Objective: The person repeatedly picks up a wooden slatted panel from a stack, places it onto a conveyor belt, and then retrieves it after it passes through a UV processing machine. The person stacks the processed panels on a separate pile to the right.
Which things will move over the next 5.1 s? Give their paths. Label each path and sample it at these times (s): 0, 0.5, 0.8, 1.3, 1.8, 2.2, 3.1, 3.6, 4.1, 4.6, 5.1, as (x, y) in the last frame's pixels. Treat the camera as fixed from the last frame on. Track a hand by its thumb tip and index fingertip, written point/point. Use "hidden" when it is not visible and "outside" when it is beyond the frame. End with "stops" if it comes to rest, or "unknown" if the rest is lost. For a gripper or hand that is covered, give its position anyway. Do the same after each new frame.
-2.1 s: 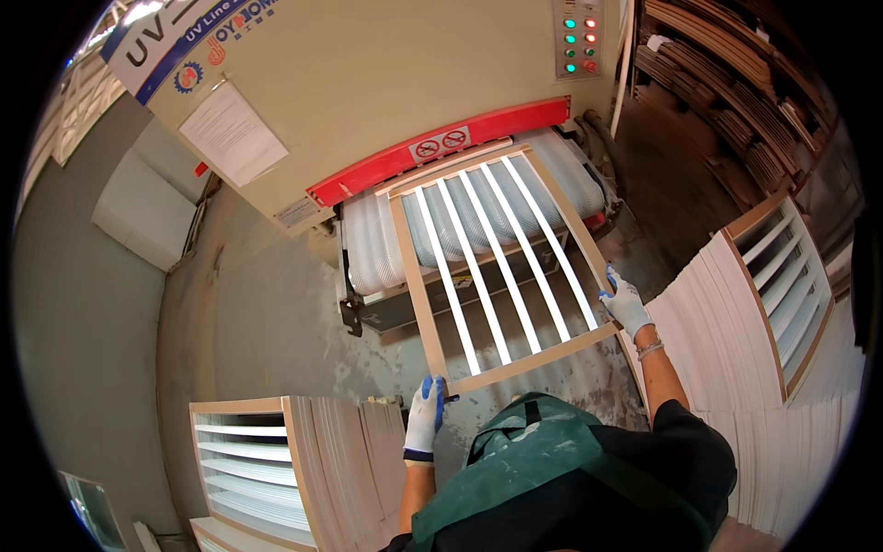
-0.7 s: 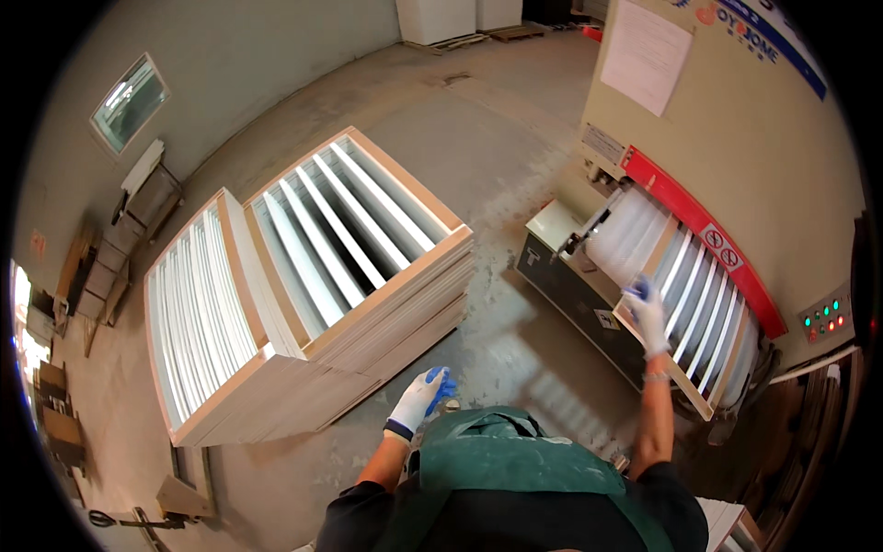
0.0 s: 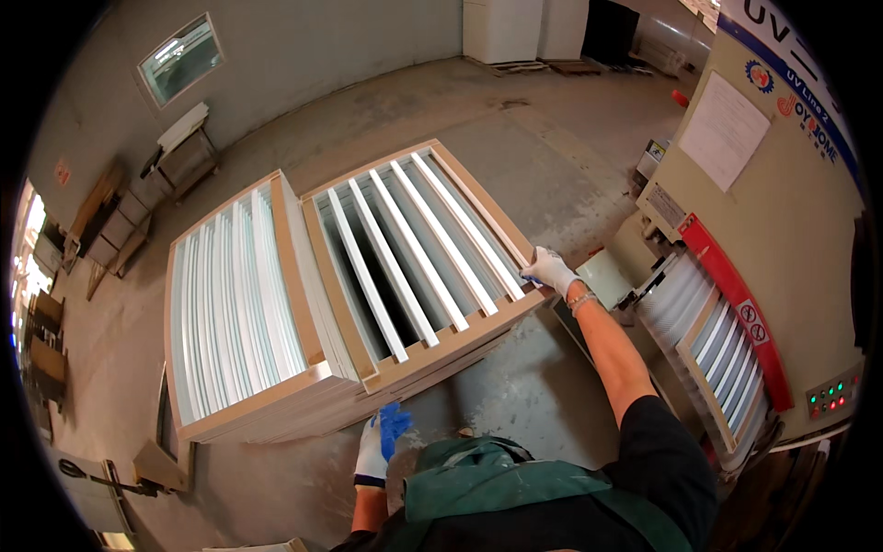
wooden slatted panel: (418, 255) (526, 317) (614, 368) (681, 429) (701, 421) (710, 432) (705, 438) (691, 451) (678, 451) stops
wooden slatted panel: hidden hidden hidden hidden (701, 424) (707, 427) (752, 370) stops
left hand: (381, 406)/(397, 406) (415, 421)/(425, 430) (466, 418)/(463, 414) (556, 418)/(551, 418) (590, 412)/(580, 408) (605, 393)/(591, 405) (601, 388)/(593, 397) (576, 418)/(561, 421) (562, 431)/(550, 428) (578, 441)/(561, 448) (568, 438)/(554, 442)
right hand: (522, 275)/(535, 261) (604, 389)/(614, 382) (631, 466)/(642, 463) (635, 529)/(643, 528) (661, 511)/(665, 512) (685, 494)/(678, 495) (684, 487)/(684, 494) (666, 514)/(658, 520) (653, 523)/(647, 526) (648, 533)/(645, 533) (650, 531)/(649, 532)

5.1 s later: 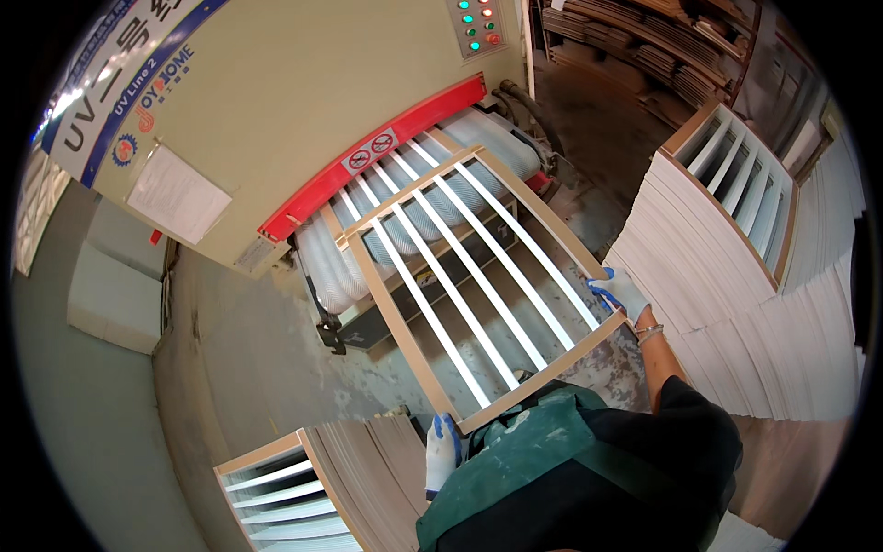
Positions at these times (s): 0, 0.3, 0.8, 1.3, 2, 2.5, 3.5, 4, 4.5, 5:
wooden slatted panel: (476, 282) (477, 281) (464, 257) (450, 241) (434, 221) (393, 188) stops
wooden slatted panel: (283, 504) (283, 504) (283, 504) (283, 504) (283, 504) (283, 504) (301, 514) (321, 432) (408, 317) (432, 260)
left hand: (444, 417)/(452, 423) (447, 415)/(455, 424) (435, 388)/(447, 398) (417, 369)/(433, 372) (437, 399)/(445, 393) (428, 462)/(434, 451) outside/(425, 535) (408, 522)/(425, 513) (410, 434)/(423, 437) (417, 387)/(424, 390)
right hand: (590, 282)/(593, 278) (588, 278)/(594, 272) (575, 260)/(573, 233) (553, 237)/(551, 214) (529, 208)/(525, 184) (385, 273)/(376, 252) (352, 400)/(347, 390) (461, 349)/(463, 331) (578, 314)/(582, 307) (571, 273)/(576, 269)

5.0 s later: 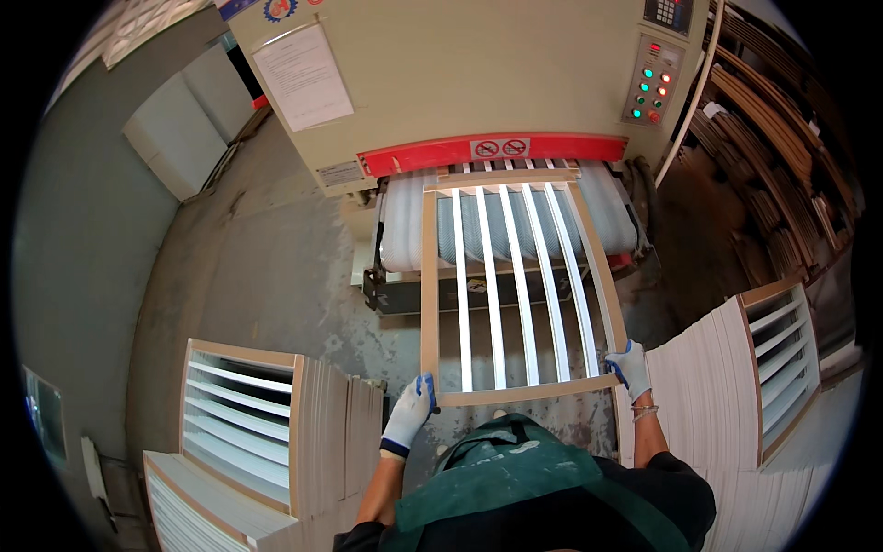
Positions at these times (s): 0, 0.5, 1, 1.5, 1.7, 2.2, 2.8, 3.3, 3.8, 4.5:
wooden slatted panel: (517, 283) (508, 256) (503, 257) (510, 269) (518, 289) (531, 314) (535, 321) (541, 317) (541, 308) (533, 272)
wooden slatted panel: (517, 287) (505, 259) (506, 230) stops
left hand: (427, 379)/(429, 384) (430, 348)/(435, 362) (432, 349)/(429, 332) (440, 366)/(443, 358) (441, 385)/(443, 382) (444, 413)/(445, 419) (450, 424)/(446, 420) (446, 419)/(446, 422) (449, 407)/(447, 413) (449, 364)/(444, 371)
right hand: (608, 355)/(614, 354) (607, 316)/(607, 320) (611, 299)/(611, 302) (608, 324)/(611, 327) (614, 344)/(614, 347) (619, 374)/(621, 373) (621, 381)/(624, 384) (621, 380)/(624, 384) (620, 366)/(628, 365) (612, 335)/(625, 307)

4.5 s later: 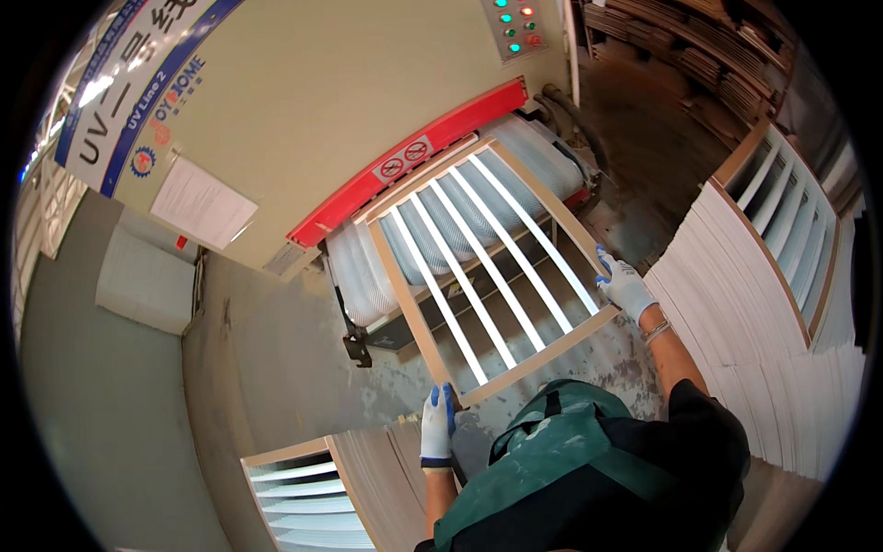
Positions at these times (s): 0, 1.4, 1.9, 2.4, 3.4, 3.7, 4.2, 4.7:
wooden slatted panel: (486, 266) (430, 204) (430, 204) (430, 204) (430, 204) (430, 204) hidden hidden
wooden slatted panel: (304, 504) (304, 504) (305, 517) (337, 499) (467, 334) (463, 308) (453, 277) (461, 258)
wooden slatted panel: hidden hidden hidden hidden hidden (414, 355) (402, 307) (419, 256)
left hand: (449, 389)/(451, 394) (429, 507)/(438, 496) outside/(441, 538) (427, 539)/(439, 534) (442, 429)/(454, 435) (440, 404)/(455, 411) (431, 395)/(452, 409) (421, 378)/(435, 377)
right hand: (600, 281)/(601, 247) (345, 412)/(330, 386) (345, 427)/(335, 410) (432, 398)/(428, 382) (616, 345)/(620, 337) (607, 312)/(612, 304) (586, 281)/(589, 279) (574, 254)/(571, 253)

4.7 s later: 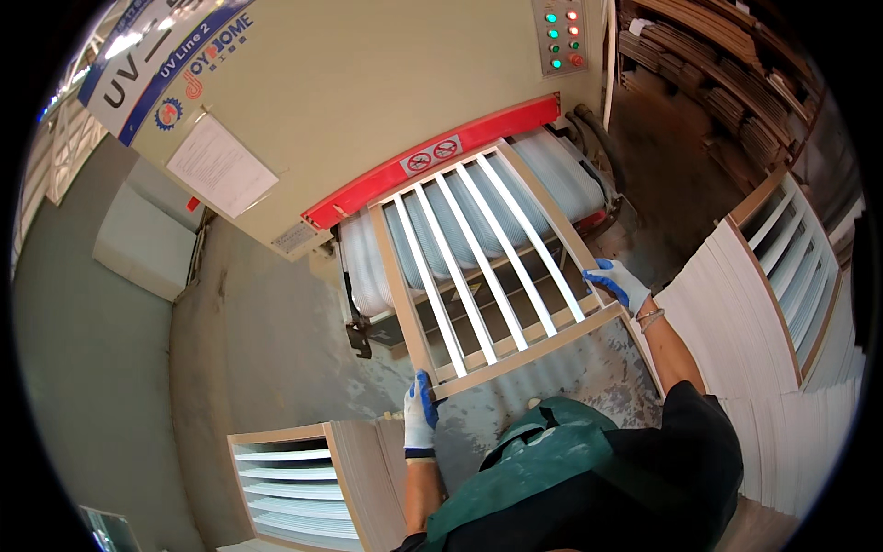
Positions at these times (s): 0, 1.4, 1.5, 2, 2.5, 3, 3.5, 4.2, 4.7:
wooden slatted panel: (487, 262) (514, 322) (517, 323) (524, 324) (518, 318) (516, 299) (497, 271) (480, 246) (416, 272)
left hand: (422, 377)/(435, 377) (463, 437)/(470, 447) (465, 440)/(470, 449) (468, 442)/(473, 450) (469, 439)/(475, 446) (459, 419)/(469, 431) (446, 389)/(458, 402) (443, 388)/(454, 384) (423, 489)/(435, 481)
right hand: (587, 273)/(584, 271) (630, 343)/(637, 339) (632, 344)/(638, 340) (633, 348)/(639, 340) (631, 344)/(638, 338) (623, 324)/(636, 306) (611, 302)/(616, 269) (593, 262)/(593, 231) (403, 322)/(394, 298)

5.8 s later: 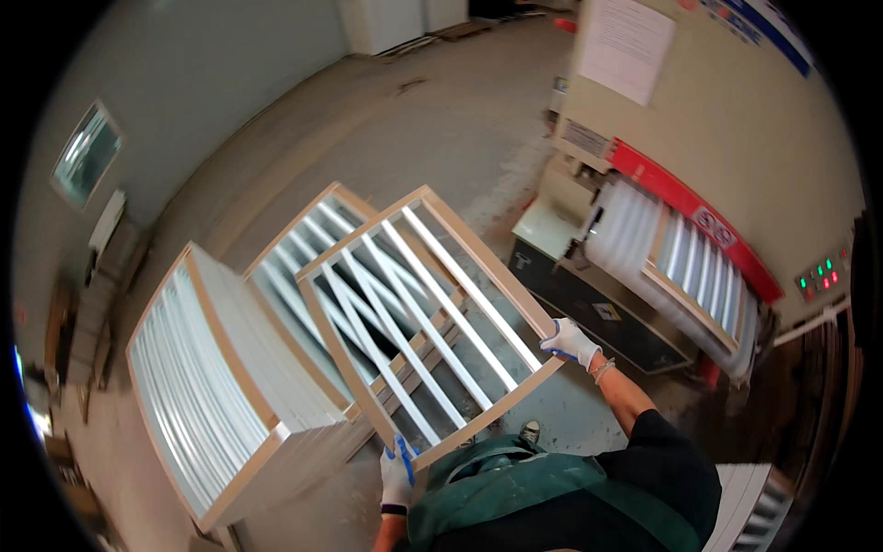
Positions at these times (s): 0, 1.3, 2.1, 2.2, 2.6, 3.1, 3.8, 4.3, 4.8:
wooden slatted panel: (426, 323) (691, 355) (713, 321) (714, 320) (715, 319) (697, 348) (683, 371) (685, 380) (694, 381)
wooden slatted panel: hidden (739, 364) (748, 329) (746, 327) (754, 313) stops
left hand: (393, 437)/(406, 441) (574, 376)/(563, 389) (587, 339)/(574, 362) (589, 341)/(576, 362) (589, 343)/(582, 348) (570, 381)/(558, 392) (543, 419)/(549, 408) (558, 411)/(550, 422) (565, 412)/(552, 422)
right hand: (540, 347)/(546, 338) (666, 460)/(670, 458) (697, 416)/(696, 412) (701, 413)/(699, 408) (703, 407)/(700, 406) (683, 440)/(685, 443) (673, 466)/(675, 468) stops

